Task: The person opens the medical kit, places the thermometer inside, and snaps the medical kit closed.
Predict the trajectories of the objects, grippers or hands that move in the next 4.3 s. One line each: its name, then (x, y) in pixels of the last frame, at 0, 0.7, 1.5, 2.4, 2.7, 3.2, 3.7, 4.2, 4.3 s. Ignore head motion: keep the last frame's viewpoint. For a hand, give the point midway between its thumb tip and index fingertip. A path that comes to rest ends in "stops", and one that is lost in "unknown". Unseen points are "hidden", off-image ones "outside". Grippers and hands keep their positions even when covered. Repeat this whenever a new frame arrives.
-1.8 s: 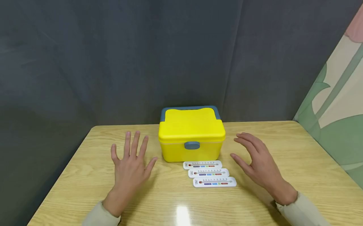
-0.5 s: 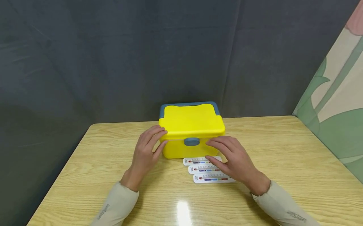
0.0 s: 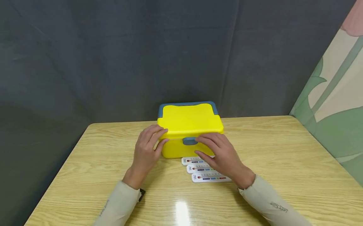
right hand: (200, 148) (197, 145) (198, 144) (198, 146) (199, 146) (199, 153) (200, 154) (217, 138) (221, 137)

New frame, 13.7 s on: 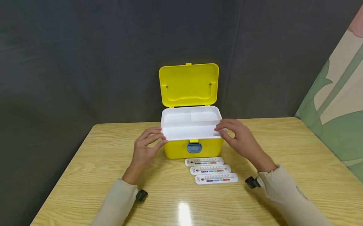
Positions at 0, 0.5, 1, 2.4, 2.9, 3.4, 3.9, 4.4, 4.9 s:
right hand: (222, 132) (222, 131) (230, 144) (228, 178) (232, 181) (232, 183) (226, 186) stops

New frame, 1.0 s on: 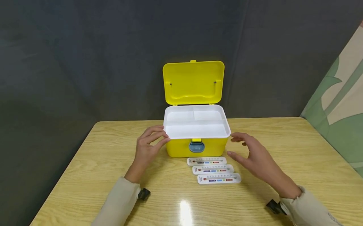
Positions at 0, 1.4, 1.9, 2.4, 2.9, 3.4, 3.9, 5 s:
right hand: (233, 144) (230, 179) (234, 182) (235, 184) (228, 187) (227, 187) (226, 188) (225, 184)

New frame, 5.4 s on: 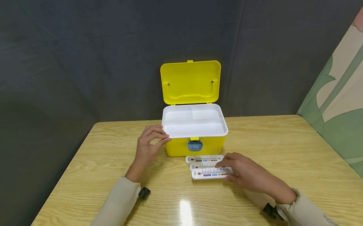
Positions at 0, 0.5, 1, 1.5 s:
white thermometer: (213, 173) (211, 168) (206, 153) (203, 144)
right hand: (224, 174) (224, 169) (218, 156) (215, 145)

